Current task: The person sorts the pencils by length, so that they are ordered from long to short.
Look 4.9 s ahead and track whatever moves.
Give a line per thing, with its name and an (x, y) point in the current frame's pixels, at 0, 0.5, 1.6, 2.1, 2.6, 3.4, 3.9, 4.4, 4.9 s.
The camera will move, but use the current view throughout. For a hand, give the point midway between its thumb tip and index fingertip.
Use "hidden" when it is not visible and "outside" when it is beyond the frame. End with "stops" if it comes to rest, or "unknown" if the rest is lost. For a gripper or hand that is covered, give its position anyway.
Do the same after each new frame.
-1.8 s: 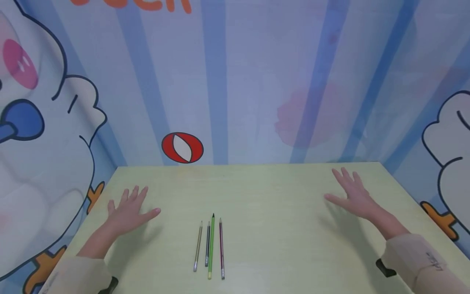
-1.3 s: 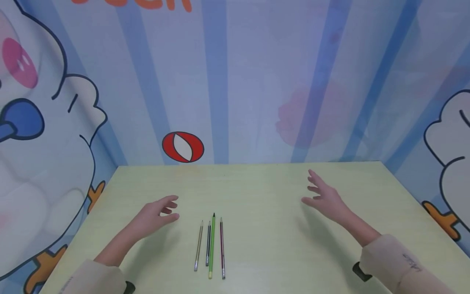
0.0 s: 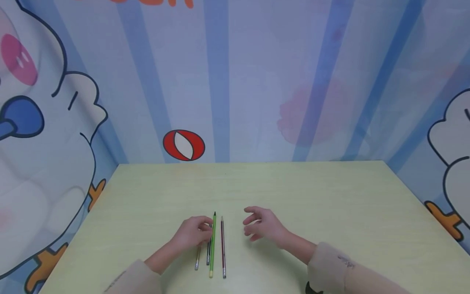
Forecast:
green pencil: (213, 244) (213, 244) (213, 245) (213, 245) (213, 244) (232, 233) (255, 219) (269, 216) (270, 218)
dark red pencil: (223, 246) (223, 246) (223, 246) (227, 246) (227, 246) (244, 230) (271, 214) (294, 210) (305, 213)
left hand: (216, 222) (217, 224) (218, 229) (217, 229) (217, 229) (233, 214) (254, 205) (266, 203) (267, 206)
right hand: (243, 213) (232, 222) (222, 228) (223, 229) (224, 228) (241, 213) (267, 199) (288, 194) (298, 198)

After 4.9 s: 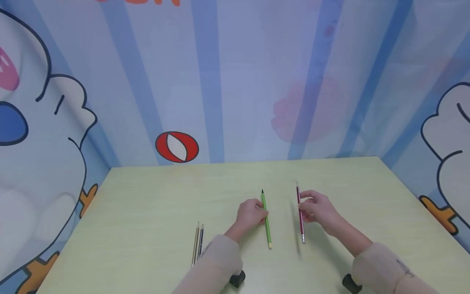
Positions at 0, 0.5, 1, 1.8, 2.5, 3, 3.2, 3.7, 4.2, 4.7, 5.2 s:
dark red pencil: (300, 212) (302, 215) (301, 216) (281, 210) (276, 216) (275, 218) stops
left hand: (263, 206) (263, 207) (263, 207) (263, 207) (263, 207) (263, 206) (263, 207) (263, 206) (262, 206) (252, 197) (225, 195)
right hand: (294, 197) (295, 200) (294, 200) (275, 196) (270, 203) (269, 203) (269, 205) (269, 205) (271, 204) (269, 194) (247, 197)

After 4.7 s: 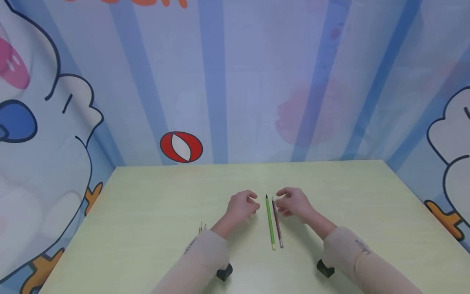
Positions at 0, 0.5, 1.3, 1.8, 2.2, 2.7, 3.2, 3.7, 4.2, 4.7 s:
yellow pencil: (200, 232) (200, 232) (200, 232) (200, 232) (196, 247) (195, 247) (196, 246) (195, 246) (196, 243) (214, 229)
dark blue pencil: (206, 229) (206, 229) (206, 229) (206, 229) (200, 247) (205, 248) (208, 251) (208, 251) (213, 247) (227, 232)
left hand: (256, 198) (229, 195) (200, 222) (201, 235) (202, 236) (201, 238) (202, 237) (200, 237) (203, 234) (217, 220)
right hand: (272, 195) (250, 198) (211, 224) (205, 231) (205, 232) (207, 234) (208, 237) (208, 237) (212, 233) (225, 217)

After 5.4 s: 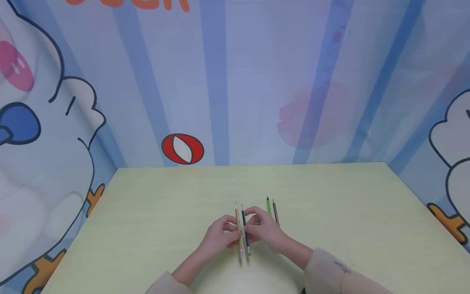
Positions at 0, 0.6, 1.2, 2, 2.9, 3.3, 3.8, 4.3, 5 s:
yellow pencil: (239, 230) (256, 229) (277, 221) (292, 222) (296, 225) (294, 226) (291, 227) (287, 228) (287, 228)
dark blue pencil: (245, 229) (264, 233) (295, 229) (309, 226) (311, 226) (313, 227) (313, 227) (314, 228) (305, 218)
left hand: (240, 221) (256, 221) (273, 210) (289, 216) (292, 218) (293, 218) (289, 221) stops
right hand: (243, 216) (259, 219) (288, 215) (302, 212) (305, 213) (306, 213) (307, 214) (307, 213) (299, 203)

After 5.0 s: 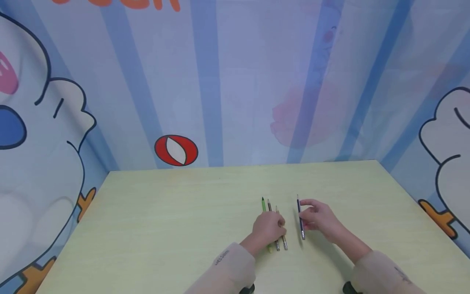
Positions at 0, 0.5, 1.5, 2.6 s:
dark blue pencil: (300, 217) (292, 224) (291, 230) (291, 231)
right hand: (294, 203) (285, 210) (285, 217) (286, 217)

